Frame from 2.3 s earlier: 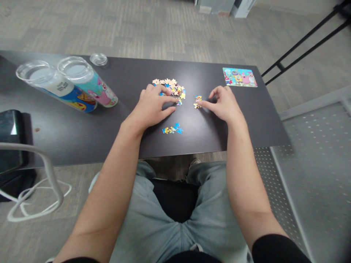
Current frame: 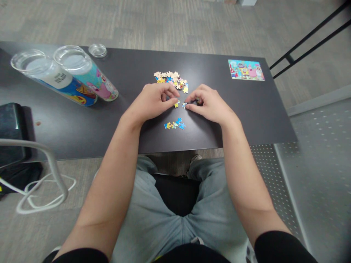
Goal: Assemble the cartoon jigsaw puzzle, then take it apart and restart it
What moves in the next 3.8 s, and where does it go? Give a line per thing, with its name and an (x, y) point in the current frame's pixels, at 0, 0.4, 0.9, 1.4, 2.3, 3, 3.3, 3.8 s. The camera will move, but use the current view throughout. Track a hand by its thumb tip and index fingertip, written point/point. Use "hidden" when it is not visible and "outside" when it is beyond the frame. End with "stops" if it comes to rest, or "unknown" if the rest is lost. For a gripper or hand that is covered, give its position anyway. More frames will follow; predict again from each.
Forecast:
yellow and white puzzle piece: (177, 104) (177, 105) (176, 103) (175, 110) (176, 116) (173, 114) stops
white and blue puzzle piece: (185, 105) (184, 110) (188, 111) (188, 114) (183, 116) stops
left hand: (176, 102)/(177, 100) (175, 102)/(177, 102) (175, 108)/(175, 105) (172, 110)/(177, 109) (175, 114)/(174, 111) (175, 110)/(171, 110) (189, 119)/(181, 120) (229, 128)/(173, 159)
right hand: (186, 108)/(185, 105) (186, 113)/(186, 109) (190, 113)/(189, 110) (188, 111)/(190, 110) (182, 116)/(187, 114) (204, 101)/(206, 96) (203, 100)/(208, 97) (198, 99)/(207, 95)

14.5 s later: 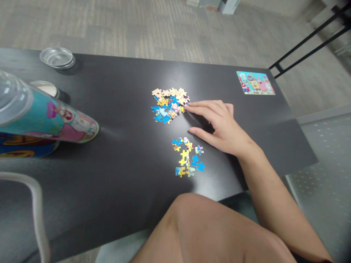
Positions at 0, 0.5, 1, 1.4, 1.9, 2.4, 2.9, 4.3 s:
yellow patterned puzzle piece: (182, 109) (181, 113) (193, 122) (200, 121) hidden hidden hidden hidden
pink puzzle piece: hidden hidden hidden hidden hidden (175, 111) (180, 113) (203, 135)
right hand: (188, 128)/(179, 112) (189, 124)/(181, 117) (207, 110)/(202, 110) (202, 122)/(200, 123) (202, 117)/(199, 113) (178, 112)/(173, 111) (181, 117)/(178, 116) (198, 125)/(197, 126)

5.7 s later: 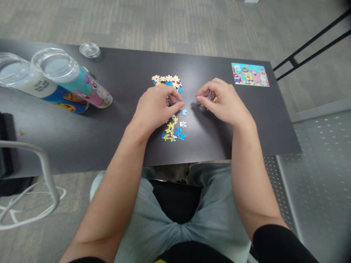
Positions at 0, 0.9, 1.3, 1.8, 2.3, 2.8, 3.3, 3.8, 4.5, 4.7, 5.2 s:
sky blue puzzle piece: hidden (180, 96) (180, 100) (185, 120) stops
pale blue and white puzzle piece: hidden (176, 98) (172, 102) (173, 103) (182, 99) (183, 107) (182, 114) (183, 116) hidden hidden hidden
blue puzzle piece: hidden hidden hidden hidden hidden hidden (158, 99) (163, 104) (177, 113) (176, 113) hidden
left hand: (183, 108)/(181, 104) (169, 105)/(175, 99) (169, 105)/(170, 103) (169, 105)/(171, 102) (181, 101)/(177, 92) (164, 91)/(165, 87) (156, 98)/(153, 95) (164, 108)/(163, 101) (157, 105)/(154, 97) (157, 106)/(156, 99) (156, 106)/(156, 100)
right hand: (194, 100)/(198, 100) (183, 102)/(180, 99) (180, 104)/(180, 102) (187, 120)/(185, 117) (177, 101)/(183, 101) (186, 109)/(187, 109) (182, 116)/(184, 114) (180, 111)/(185, 110) (176, 120)/(179, 120) (175, 118)/(176, 116) (174, 118)/(174, 114)

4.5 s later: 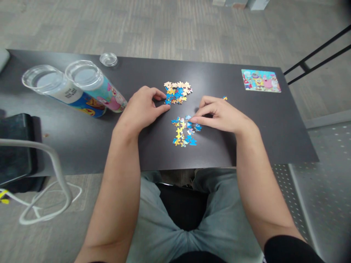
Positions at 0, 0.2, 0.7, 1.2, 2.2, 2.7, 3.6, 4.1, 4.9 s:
blue puzzle piece: (167, 102) (169, 104) (170, 105) (180, 106) (202, 103) hidden hidden hidden hidden
blue puzzle piece: hidden hidden hidden hidden hidden (169, 100) (179, 108) (185, 117) hidden
left hand: (168, 109)/(165, 101) (167, 110)/(167, 103) (167, 110)/(167, 105) (180, 108)/(175, 105) (172, 111)/(173, 106) (165, 103)/(166, 98) (175, 110)/(176, 107) (172, 107)/(178, 98) (184, 109)/(185, 105)
right hand: (187, 124)/(189, 124) (187, 122)/(186, 120) (185, 123)/(184, 118) (181, 113)/(183, 110) (203, 101)/(204, 100) (184, 115)/(178, 114) (185, 114)/(180, 109) (187, 121)/(185, 120) (186, 105)/(188, 106)

